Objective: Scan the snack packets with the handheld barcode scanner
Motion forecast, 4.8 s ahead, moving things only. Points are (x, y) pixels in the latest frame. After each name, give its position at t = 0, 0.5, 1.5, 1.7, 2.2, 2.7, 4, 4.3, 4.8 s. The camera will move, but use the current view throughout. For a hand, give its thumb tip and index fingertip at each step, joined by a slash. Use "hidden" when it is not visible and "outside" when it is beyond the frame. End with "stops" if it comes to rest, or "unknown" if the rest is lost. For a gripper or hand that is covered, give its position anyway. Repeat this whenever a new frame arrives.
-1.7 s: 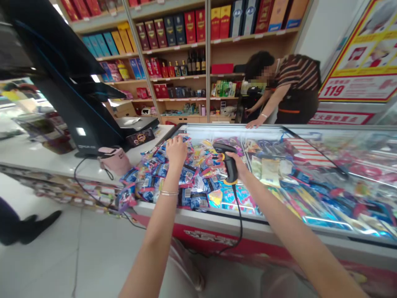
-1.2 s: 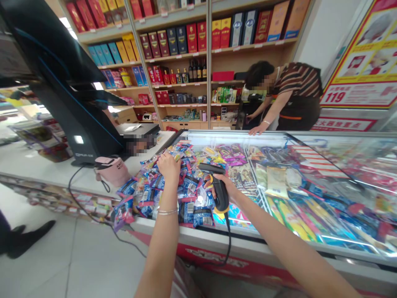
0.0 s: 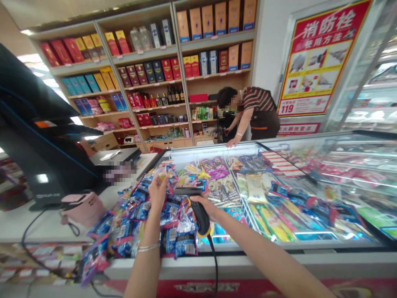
black and yellow barcode scanner: (198, 210) (197, 211) (197, 211) (196, 212) (197, 211) (197, 210) (366, 212) (359, 218) (360, 219)
clear packet with yellow snack: (162, 177) (160, 178) (166, 179) (167, 178) (167, 179) (167, 179) (272, 178) (277, 184) (283, 186)
left hand: (167, 176)/(165, 178) (167, 176)/(164, 178) (167, 175)/(166, 174) (169, 175)/(167, 175) (170, 176)/(170, 178) (170, 176)/(169, 176) (286, 181)/(269, 171) (288, 195)/(279, 182) (288, 192)/(280, 181)
right hand: (191, 197)/(185, 203) (191, 199)/(184, 204) (186, 204)/(190, 208) (186, 206)/(190, 210) (186, 206)/(190, 211) (187, 205)/(190, 210) (356, 198)/(349, 204) (354, 202)/(346, 207) (355, 203)/(350, 209)

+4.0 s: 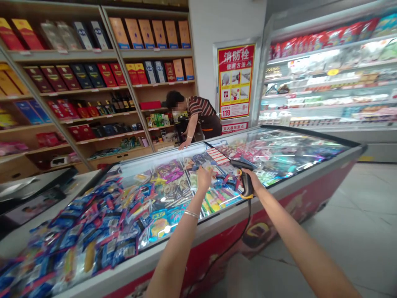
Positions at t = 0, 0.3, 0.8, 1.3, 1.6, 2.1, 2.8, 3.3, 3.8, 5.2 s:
black and yellow barcode scanner: (246, 177) (246, 181) (246, 182) (209, 179) (169, 194) (146, 214) (143, 216) (147, 210) (147, 209) hidden
clear packet with yellow snack: (208, 170) (213, 173) (216, 174) (219, 176) stops
blue and pink snack packet: hidden hidden hidden hidden hidden hidden (92, 204) (104, 203) (107, 203) (181, 178)
left hand: (211, 169)/(203, 165) (215, 179)/(211, 172) (214, 177)/(211, 171) (159, 179)/(160, 176) (124, 189)/(126, 186) (93, 224)/(89, 216) (84, 194)/(93, 193) (99, 196)/(114, 187) (102, 195)/(113, 189) (182, 188)/(180, 179)
right hand: (241, 170)/(239, 174) (244, 173)/(241, 177) (243, 173)/(242, 178) (205, 171)/(204, 177) (163, 185)/(162, 191) (137, 204)/(138, 212) (135, 207)/(136, 214) (143, 199)/(139, 208) (144, 198)/(139, 209) unknown

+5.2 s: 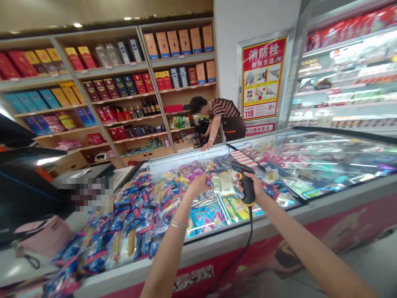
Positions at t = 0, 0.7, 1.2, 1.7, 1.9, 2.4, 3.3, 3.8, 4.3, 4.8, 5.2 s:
black and yellow barcode scanner: hidden (289, 188) (283, 188) (206, 185) (186, 193) (174, 206) stops
blue and pink snack packet: (209, 179) (251, 179) hidden hidden hidden hidden hidden hidden hidden hidden hidden
blue and pink snack packet: hidden hidden hidden hidden hidden (130, 188) (148, 188) (155, 189) stops
left hand: (211, 189)/(208, 180) (254, 187)/(251, 176) (224, 175)/(224, 170) (153, 182)/(154, 175) (135, 186)/(135, 181) (138, 189)/(132, 185) (152, 187)/(148, 184) (154, 188)/(153, 185) (149, 190)/(152, 185) (148, 190)/(150, 181) (154, 189)/(153, 183)

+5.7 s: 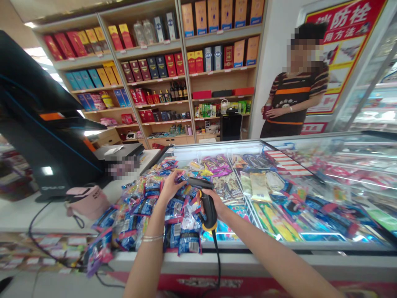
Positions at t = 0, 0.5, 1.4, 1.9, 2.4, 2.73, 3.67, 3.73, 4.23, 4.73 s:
black and yellow barcode scanner: (207, 203) (208, 202) (209, 200) (210, 200) (209, 200) (209, 200) (209, 200) (209, 200) (209, 199) (268, 190)
blue and pink snack packet: (181, 176) (182, 176) (183, 176) (184, 176) (184, 173) (184, 172) (184, 172) (184, 172) (182, 172) (198, 171)
left hand: (185, 181)/(183, 174) (187, 180)/(186, 173) (187, 179)/(185, 172) (187, 179)/(185, 172) (183, 174)/(184, 171) (181, 173)/(181, 170) (180, 172)/(184, 174) (180, 172)/(183, 175) (179, 170)/(181, 178) (212, 173)/(215, 183)
right hand: (203, 189)/(199, 198) (204, 189)/(199, 197) (206, 187)/(203, 196) (206, 188)/(203, 195) (205, 188)/(202, 195) (205, 188)/(202, 196) (205, 188)/(203, 195) (206, 188)/(203, 195) (205, 188)/(202, 193) (267, 182)/(259, 185)

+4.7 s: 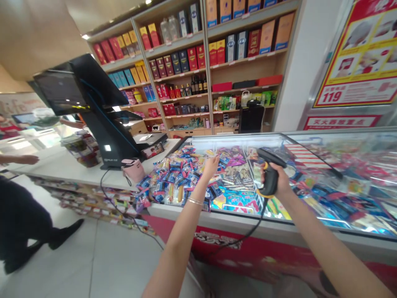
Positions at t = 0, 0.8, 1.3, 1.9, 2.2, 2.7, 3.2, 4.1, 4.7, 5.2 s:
black and yellow barcode scanner: (270, 171) (373, 202) (379, 205) (262, 166) (224, 167) (220, 178) (220, 177) (216, 184) stops
blue and pink snack packet: (212, 155) (301, 177) (306, 179) hidden hidden hidden hidden hidden hidden hidden
left hand: (224, 157)/(225, 165) (310, 183)/(302, 171) (307, 182)/(299, 171) (205, 151)/(206, 150) (182, 157)/(181, 155) (183, 165)/(184, 157) (185, 151)/(184, 148) (172, 151)/(180, 154) stops
right hand: (270, 164)/(264, 167) (375, 194)/(365, 194) (374, 194)/(363, 194) (262, 157)/(256, 160) (223, 159)/(220, 164) (217, 169)/(213, 174) (217, 168)/(214, 174) (211, 175)/(209, 181) (208, 178)/(208, 185) (208, 178)/(209, 185)

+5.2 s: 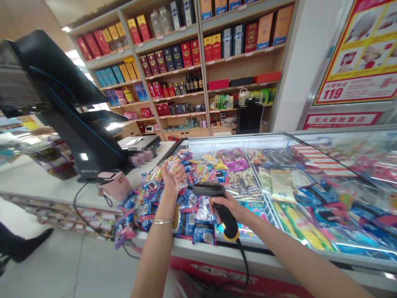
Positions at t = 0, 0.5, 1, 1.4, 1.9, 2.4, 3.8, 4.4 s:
left hand: (167, 160)/(176, 165) (168, 160)/(175, 166) (170, 159)/(177, 166) (171, 159)/(178, 166) (171, 159)/(176, 164) (179, 159)/(180, 162) (168, 159)/(174, 171) (169, 159)/(175, 171)

